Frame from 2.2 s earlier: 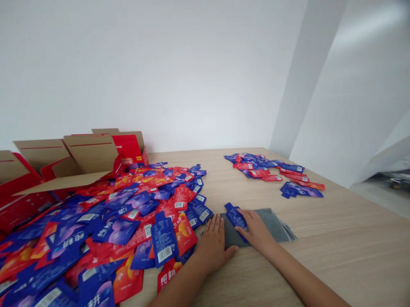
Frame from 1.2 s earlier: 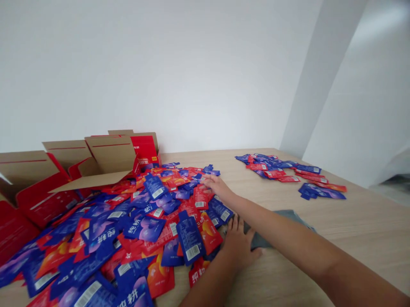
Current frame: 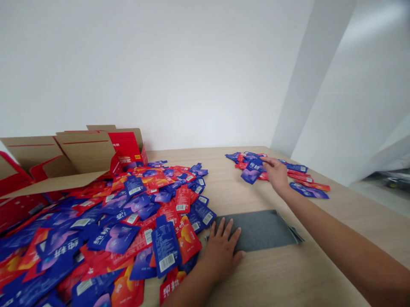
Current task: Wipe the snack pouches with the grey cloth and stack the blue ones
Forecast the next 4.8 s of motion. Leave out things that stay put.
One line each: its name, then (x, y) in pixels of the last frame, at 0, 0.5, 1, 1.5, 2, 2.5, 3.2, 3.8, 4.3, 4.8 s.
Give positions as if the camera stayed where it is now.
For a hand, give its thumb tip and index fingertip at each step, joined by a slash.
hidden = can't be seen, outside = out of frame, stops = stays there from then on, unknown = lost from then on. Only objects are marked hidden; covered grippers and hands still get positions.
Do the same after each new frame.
blue snack pouch: (253, 170) (242, 230) (247, 225) (247, 226) (241, 231) (245, 225) (246, 227) (241, 229) (241, 223) (243, 219)
right hand: (265, 163)/(260, 158) (239, 221)/(234, 211) (242, 231)/(238, 215) (245, 229)/(241, 216) (244, 231)/(237, 214) (244, 232)/(238, 217) (246, 235)/(239, 220) (246, 234)/(238, 216) (243, 236)/(234, 220) (242, 233)/(233, 218)

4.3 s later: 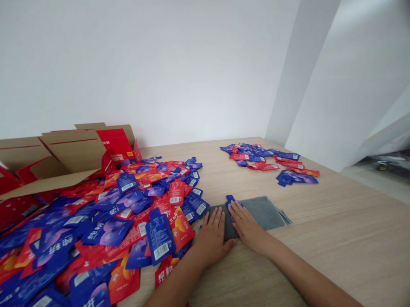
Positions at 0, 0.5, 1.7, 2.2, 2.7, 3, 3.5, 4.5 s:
blue snack pouch: (234, 211) (236, 208) (230, 210) (237, 206) (229, 203) (204, 180) (127, 182) (127, 182)
blue snack pouch: (304, 179) (304, 179) (304, 179) (304, 179) (304, 179) (304, 179) (304, 179) (264, 170)
right hand: (235, 223)/(227, 209) (234, 220)/(226, 207) (236, 226)/(225, 212) (236, 215)/(232, 204) (232, 215)/(232, 194) (206, 180)/(205, 177) (214, 175)/(211, 168) (239, 176)/(247, 172)

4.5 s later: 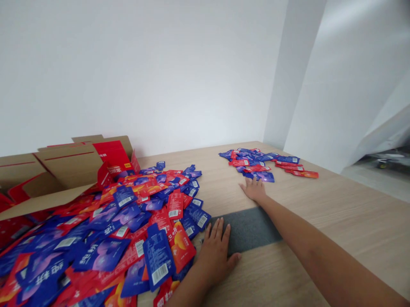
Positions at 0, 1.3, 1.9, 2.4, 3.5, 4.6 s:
blue snack pouch: (251, 177) hidden (233, 226) (238, 224) (238, 233) (246, 228)

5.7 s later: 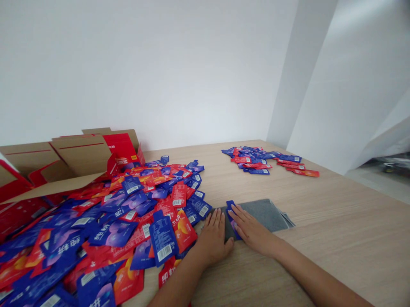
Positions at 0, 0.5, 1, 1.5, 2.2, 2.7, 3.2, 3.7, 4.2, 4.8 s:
blue snack pouch: (235, 219) (234, 214) (232, 208) (232, 216) (234, 214) (236, 213) (158, 197) (108, 190) stops
left hand: (233, 240)/(225, 215) (232, 235)/(225, 215) (232, 234)/(225, 215) (230, 234)/(225, 215) (229, 234)/(225, 215) (231, 234)/(224, 215) (231, 235)/(227, 222) (232, 233)/(225, 215) stops
right hand: (234, 226)/(228, 213) (234, 221)/(226, 210) (237, 225)/(226, 211) (232, 227)/(224, 213) (233, 224)/(227, 210) (240, 216)/(235, 202) (167, 199)/(162, 186) (234, 175)/(233, 169) (246, 171)/(244, 168) (257, 222)/(246, 226)

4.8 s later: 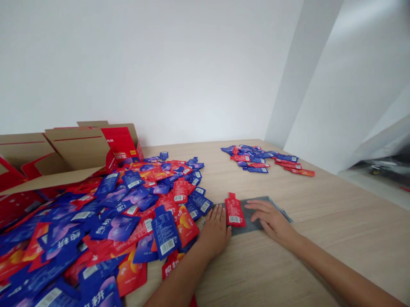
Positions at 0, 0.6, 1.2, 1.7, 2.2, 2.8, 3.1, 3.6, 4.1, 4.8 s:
red snack pouch: (234, 211) (235, 210) (239, 212) (243, 213) (234, 214) (233, 215) (237, 214) (240, 213) (237, 218) (234, 213)
right hand: (258, 217)/(247, 220) (234, 210)/(226, 200) (235, 213)/(226, 205) (243, 210)/(239, 192) (236, 209)/(229, 196) (232, 218)/(224, 208) (238, 218)/(228, 209) (242, 214)/(240, 197) (235, 214)/(231, 206) (232, 222)/(224, 209)

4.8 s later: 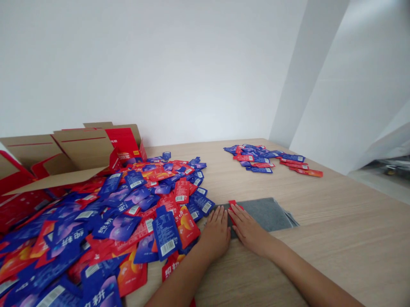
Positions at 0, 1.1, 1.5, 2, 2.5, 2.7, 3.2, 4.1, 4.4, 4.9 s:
red snack pouch: (236, 215) (239, 207) (234, 215) (236, 214) (240, 217) (237, 213) (171, 188) hidden hidden hidden
blue snack pouch: (261, 170) (261, 170) (261, 170) (261, 170) (261, 170) (261, 170) (261, 170) (254, 168) (246, 170) (237, 182)
red snack pouch: hidden hidden hidden hidden (261, 165) (261, 165) (261, 165) (264, 164) (258, 168) (248, 173)
right hand: (234, 224)/(226, 210) (243, 210)/(236, 201) (233, 220)/(225, 208) (234, 220)/(225, 209) (239, 217)/(241, 205) (237, 210)/(239, 202) (171, 182)/(170, 175) (257, 169)/(255, 164) (250, 173)/(249, 170) (242, 180)/(236, 183)

